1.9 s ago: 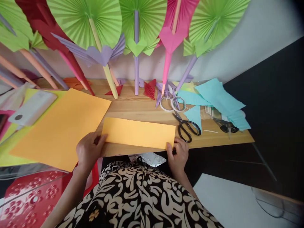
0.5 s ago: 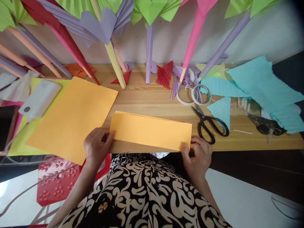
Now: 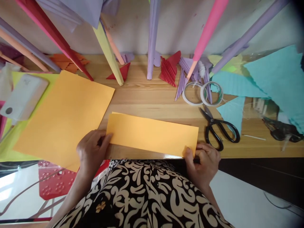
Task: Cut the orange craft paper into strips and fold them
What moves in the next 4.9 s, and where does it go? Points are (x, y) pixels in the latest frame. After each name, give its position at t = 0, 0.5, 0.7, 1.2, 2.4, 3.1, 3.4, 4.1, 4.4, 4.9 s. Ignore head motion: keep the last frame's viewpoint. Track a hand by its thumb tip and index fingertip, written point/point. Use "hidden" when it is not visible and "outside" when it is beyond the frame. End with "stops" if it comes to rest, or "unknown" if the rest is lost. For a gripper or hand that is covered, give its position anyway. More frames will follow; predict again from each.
left hand: (109, 133)/(106, 139) (110, 132)/(106, 138) (110, 131)/(107, 138) (110, 130)/(108, 135) (153, 164)/(159, 154) (160, 159)/(170, 153) (159, 161)/(171, 155) (159, 159)/(169, 155) (161, 160)/(171, 154) (121, 152)/(123, 140)
right hand: (188, 147)/(193, 157) (188, 147)/(191, 156) (188, 147)/(192, 156) (187, 146)/(191, 156) (189, 147)/(190, 142) (196, 157)/(192, 151) (196, 156)/(191, 152) (196, 158)/(189, 154) (178, 167)/(174, 159) (171, 160)/(166, 151)

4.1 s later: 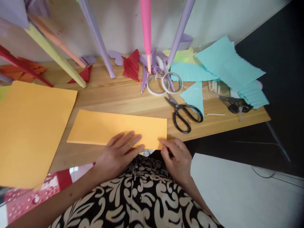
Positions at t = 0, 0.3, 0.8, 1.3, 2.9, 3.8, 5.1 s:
folded orange paper strip: (121, 129) (123, 130) (122, 130) (113, 138) (120, 108) (121, 121) (129, 121)
left hand: (133, 154)/(143, 147) (135, 154)/(144, 146) (92, 154)/(92, 141) (72, 146)/(77, 144) (99, 96)/(109, 86) (107, 108)/(121, 91) (111, 109)/(126, 95)
right hand: (166, 145)/(160, 142) (150, 156)/(140, 148) (144, 152)/(135, 143) (154, 147)/(151, 146) (138, 110)/(141, 114) (153, 136)/(162, 148) (140, 105)/(148, 113)

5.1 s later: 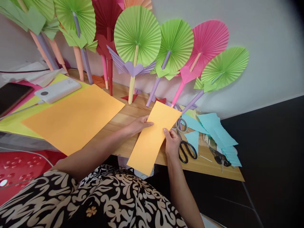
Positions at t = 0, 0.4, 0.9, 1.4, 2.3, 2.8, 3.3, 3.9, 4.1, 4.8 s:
folded orange paper strip: (155, 136) (155, 136) (155, 136) (154, 138) (153, 144) (148, 137) (156, 148) (150, 165) (161, 149) (154, 133)
left hand: (158, 124)/(160, 120) (159, 124)/(160, 121) (158, 125)/(160, 121) (159, 126)/(159, 124) (158, 122)/(158, 119) (155, 116)/(154, 112) (172, 136)/(176, 121) (158, 156)/(169, 128) (137, 143)/(145, 122) (104, 118)/(105, 97)
right hand: (164, 129)/(165, 136) (164, 129)/(165, 137) (164, 129)/(165, 135) (168, 127)/(165, 129) (168, 126)/(165, 127) (180, 124)/(185, 114) (258, 200)/(242, 200) (201, 154)/(193, 152) (224, 145)/(215, 146) (207, 141)/(202, 140)

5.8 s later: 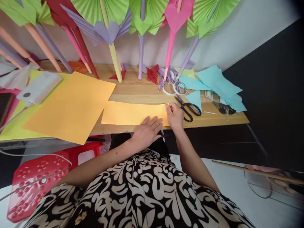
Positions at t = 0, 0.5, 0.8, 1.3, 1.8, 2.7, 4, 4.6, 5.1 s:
folded orange paper strip: (136, 113) (136, 114) (138, 118) (138, 121) (135, 121) (142, 119) (139, 122) (142, 120) (138, 112)
left hand: (161, 135)/(163, 124) (158, 137)/(160, 131) (163, 135)/(166, 132) (168, 134)/(173, 130) (166, 133)/(172, 130) (116, 136)/(122, 131) (139, 109)/(147, 102) (140, 112)/(142, 103) (132, 100)/(135, 93)
right hand: (167, 105)/(167, 110) (168, 104)/(168, 110) (167, 104)/(168, 109) (168, 104)/(169, 108) (180, 102)/(178, 98) (164, 130)/(162, 123) (166, 94)/(164, 91) (168, 99)/(168, 101) (172, 96)/(169, 99)

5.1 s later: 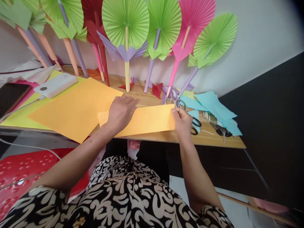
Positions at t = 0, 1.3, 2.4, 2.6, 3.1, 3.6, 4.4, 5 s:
folded orange paper strip: (140, 120) (147, 122) (158, 94) (147, 96) (155, 91) (152, 105) (150, 109) (149, 109)
left hand: (136, 108)/(140, 103) (125, 140)/(131, 129) (132, 105)/(125, 90) (143, 83)/(145, 84) (154, 72)/(154, 73) (144, 81)/(141, 87) (141, 77)/(139, 84) (138, 78)/(137, 86)
right hand: (172, 110)/(170, 113) (173, 142)/(174, 130) (178, 108)/(173, 111) (164, 104)/(160, 108) (162, 84)/(159, 89) (161, 88)/(156, 92) (156, 92)/(155, 97) (156, 92)/(155, 97)

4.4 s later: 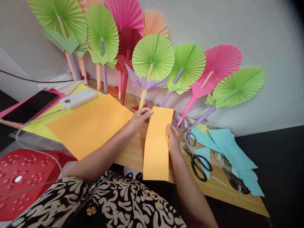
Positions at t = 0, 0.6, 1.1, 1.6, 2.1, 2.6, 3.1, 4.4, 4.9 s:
folded orange paper strip: (158, 142) (156, 140) (156, 140) (159, 143) (158, 144) (158, 143) (158, 144) (151, 141) (155, 143)
left hand: (155, 111)/(152, 114) (152, 109)/(150, 114) (156, 116)/(155, 115) (158, 118)/(158, 116) (159, 123)/(160, 117) (157, 124)/(160, 117) (158, 125)/(160, 118) (153, 117)/(145, 121) (154, 119)/(146, 123)
right hand: (167, 125)/(165, 128) (167, 125)/(165, 127) (187, 127)/(182, 122) (195, 122)/(192, 128) (168, 123)/(167, 123) (169, 123)/(168, 123) (168, 123)/(168, 123) (170, 123)/(169, 126) (169, 123)/(168, 123)

